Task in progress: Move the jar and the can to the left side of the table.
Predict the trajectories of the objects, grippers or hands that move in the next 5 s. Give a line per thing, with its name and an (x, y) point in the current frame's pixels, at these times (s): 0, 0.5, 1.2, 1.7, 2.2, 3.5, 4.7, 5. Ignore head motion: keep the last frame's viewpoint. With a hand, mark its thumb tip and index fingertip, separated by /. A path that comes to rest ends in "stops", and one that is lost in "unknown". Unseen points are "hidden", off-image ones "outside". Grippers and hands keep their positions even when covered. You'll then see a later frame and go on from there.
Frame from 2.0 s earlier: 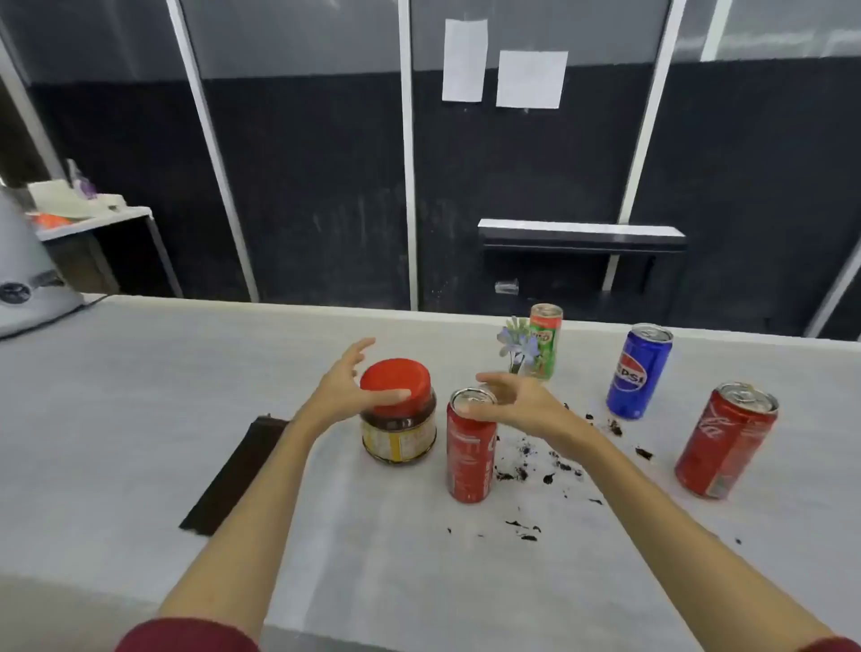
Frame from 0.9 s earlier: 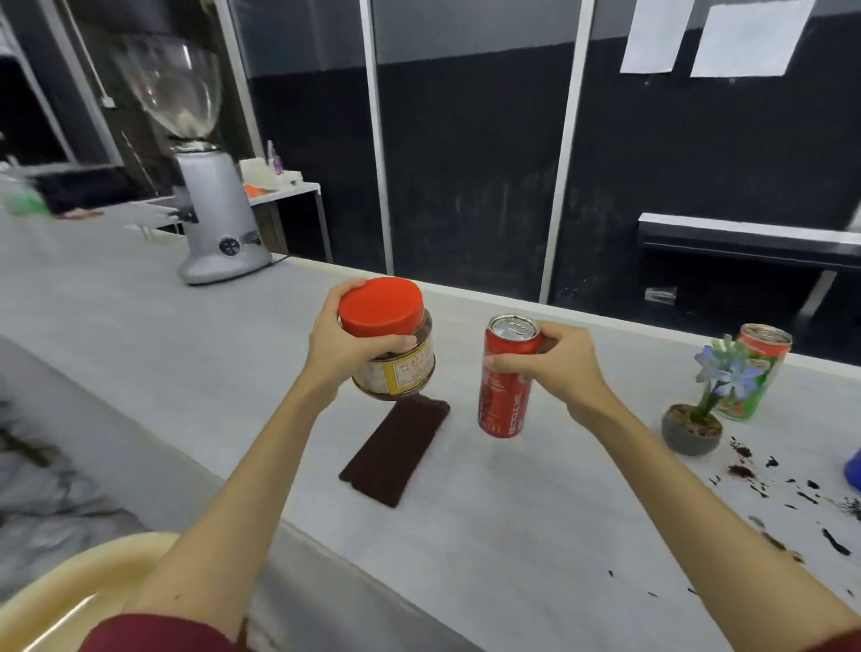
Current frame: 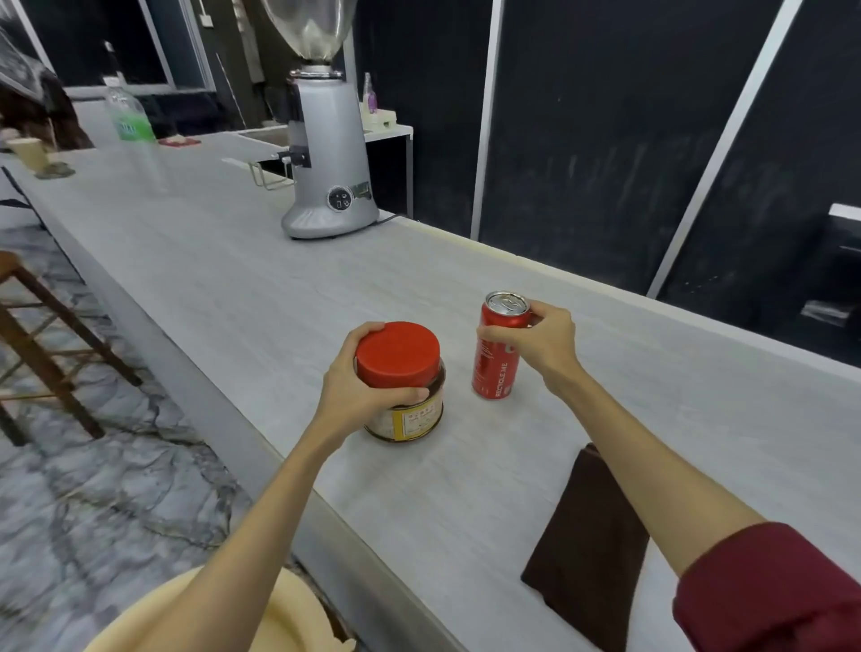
small potted blue flower: outside outside outside outside outside (448, 429) hidden hidden
blue Pepsi can: outside outside outside outside outside (580, 361) hidden hidden
left hand: (426, 393)/(386, 321) (492, 382)/(463, 279) outside outside outside (476, 487)/(448, 424) outside outside
right hand: (482, 329)/(509, 304) (523, 321)/(563, 286) outside outside outside (566, 352)/(597, 316) unknown

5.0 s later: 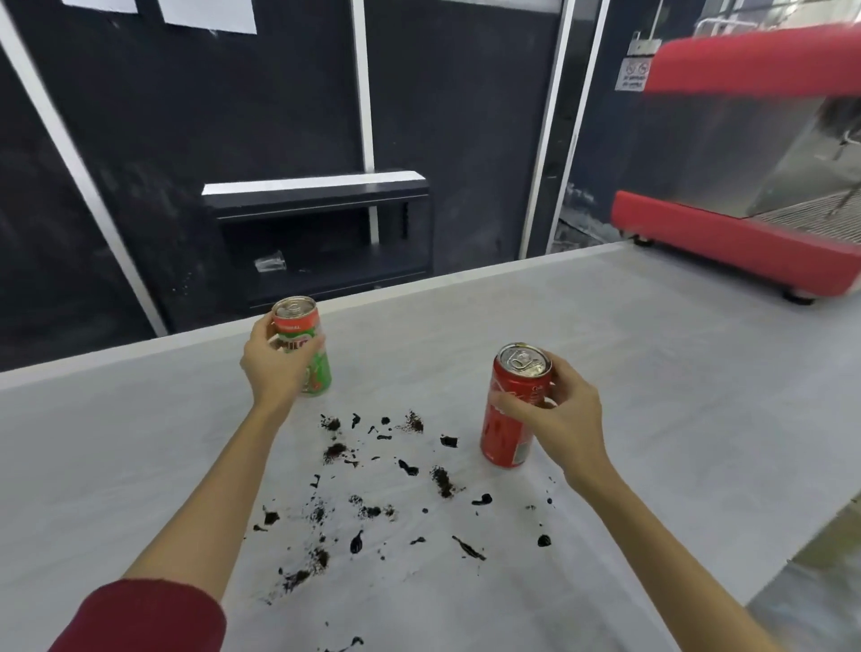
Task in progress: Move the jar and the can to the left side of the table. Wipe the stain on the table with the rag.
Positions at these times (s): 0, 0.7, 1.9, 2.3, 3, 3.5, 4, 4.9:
green Milo can: (303, 345) outside outside stops
red Coca-Cola can: (514, 406) (138, 365) outside stops
dark brown rag: outside outside outside outside outside (145, 633) (396, 370) (310, 456)
left hand: (325, 336)/(283, 311) outside outside outside outside (44, 651)/(50, 571) (204, 456)/(191, 419) (184, 508)/(186, 455)
right hand: (493, 399)/(520, 354) (97, 356)/(128, 309) outside outside outside (175, 600)/outside (395, 353)/(388, 338) (309, 452)/(283, 440)

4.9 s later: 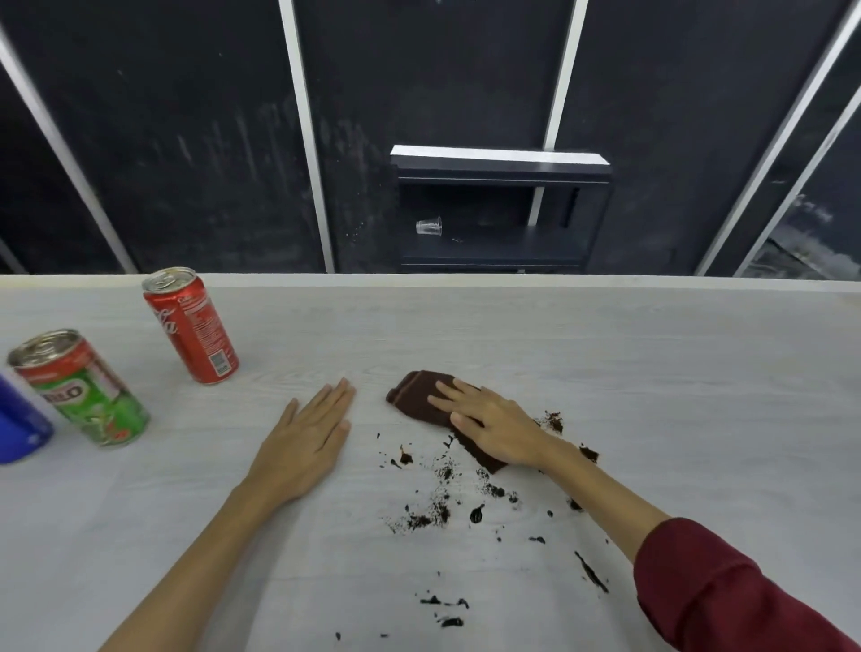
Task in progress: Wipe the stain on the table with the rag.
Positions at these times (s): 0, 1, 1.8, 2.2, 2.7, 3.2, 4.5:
dark brown rag: (447, 415) (438, 536) (416, 651) (536, 530) (579, 454) (492, 472) (431, 579)
left hand: (347, 422)/(352, 379) (268, 539)/(291, 481) (264, 541)/(285, 480) (310, 519)/(325, 459) (317, 493)/(332, 434) (316, 496)/(332, 434) (253, 564)/(278, 498)
right hand: (449, 412)/(428, 393) (419, 540)/(422, 486) outside/(452, 565) (533, 545)/(557, 483) (586, 451)/(600, 423) (486, 481)/(504, 426) (414, 578)/(436, 515)

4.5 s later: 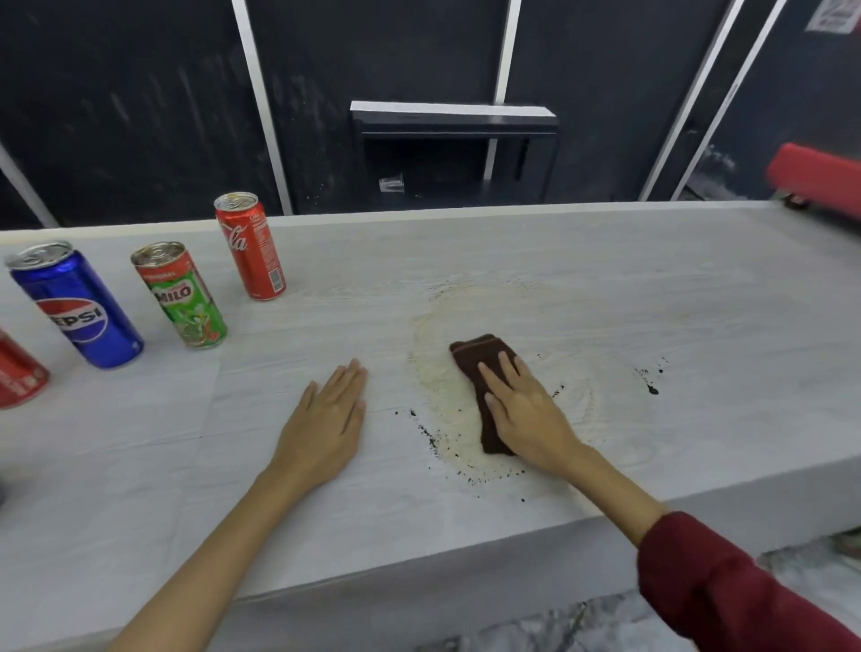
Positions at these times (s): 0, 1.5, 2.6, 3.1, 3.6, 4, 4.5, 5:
dark brown rag: (491, 391) (619, 397) (391, 424) (352, 450) (493, 390) (369, 454) (379, 436) (447, 424)
left hand: (362, 398)/(362, 362) (386, 403)/(394, 364) (301, 444)/(292, 402) (292, 451)/(292, 406) (288, 452)/(289, 406) (288, 451)/(291, 406) (286, 451)/(290, 407) (279, 457)/(288, 409)
right hand: (483, 387)/(484, 358) (628, 400)/(610, 366) (393, 425)/(379, 387) (357, 448)/(354, 405) (489, 394)/(495, 361) (365, 460)/(356, 417) (371, 442)/(382, 398) (443, 432)/(449, 392)

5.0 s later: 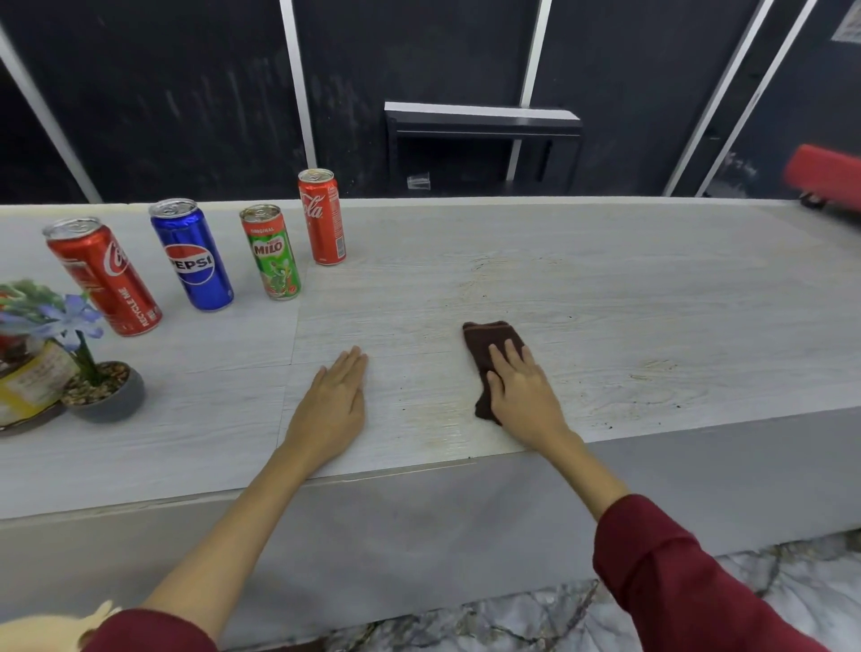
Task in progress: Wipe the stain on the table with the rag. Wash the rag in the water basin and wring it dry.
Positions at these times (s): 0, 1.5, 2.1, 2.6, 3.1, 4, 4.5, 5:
dark brown rag: (494, 367) (407, 387) (446, 332) (480, 375) (334, 401) outside outside outside
left hand: (356, 383)/(361, 347) (323, 379)/(319, 341) (348, 365)/(350, 328) (340, 378)/(342, 340) (214, 426)/(208, 379) outside outside outside
right hand: (491, 371)/(495, 342) (387, 386)/(386, 348) (425, 324)/(425, 302) (460, 361)/(457, 337) (320, 349)/(330, 387) outside outside outside

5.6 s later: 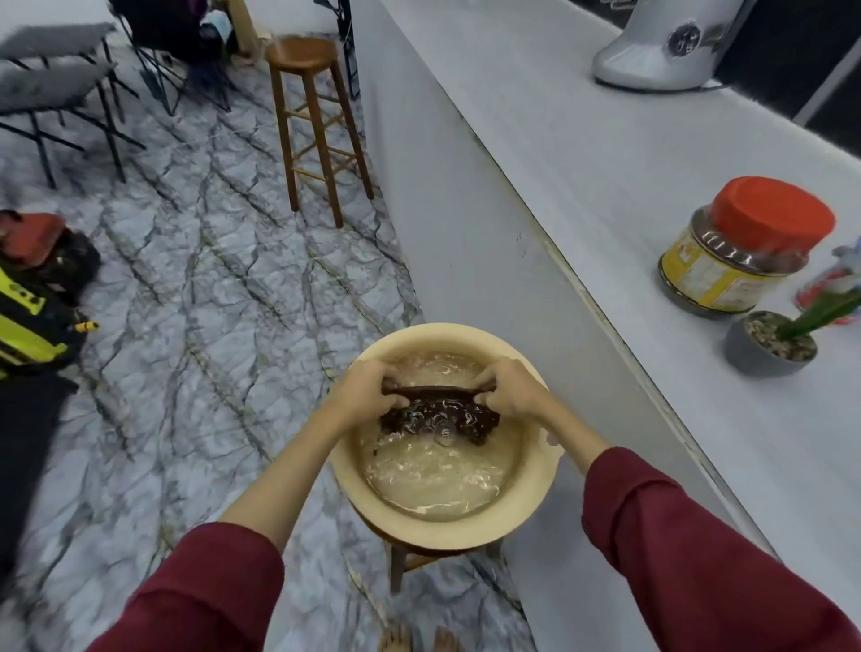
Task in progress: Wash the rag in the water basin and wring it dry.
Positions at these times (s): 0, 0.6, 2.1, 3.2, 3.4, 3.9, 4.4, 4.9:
dark brown rag: (439, 413) (442, 418) (441, 416) (446, 392) (441, 413) (445, 388) (454, 390) (460, 392)
left hand: (407, 399)/(406, 390) (408, 399)/(408, 396) (391, 409)/(407, 390) (412, 383)/(417, 367) (408, 399)/(415, 387) (403, 380)/(413, 366) (453, 356)/(462, 331) (469, 371)/(472, 353)
right hand: (480, 397)/(467, 391) (479, 399)/(469, 399) (488, 412)/(475, 394) (480, 377)/(480, 369) (472, 395)/(473, 394) (481, 364)/(484, 364) (466, 355)/(462, 343) (471, 394)/(484, 348)

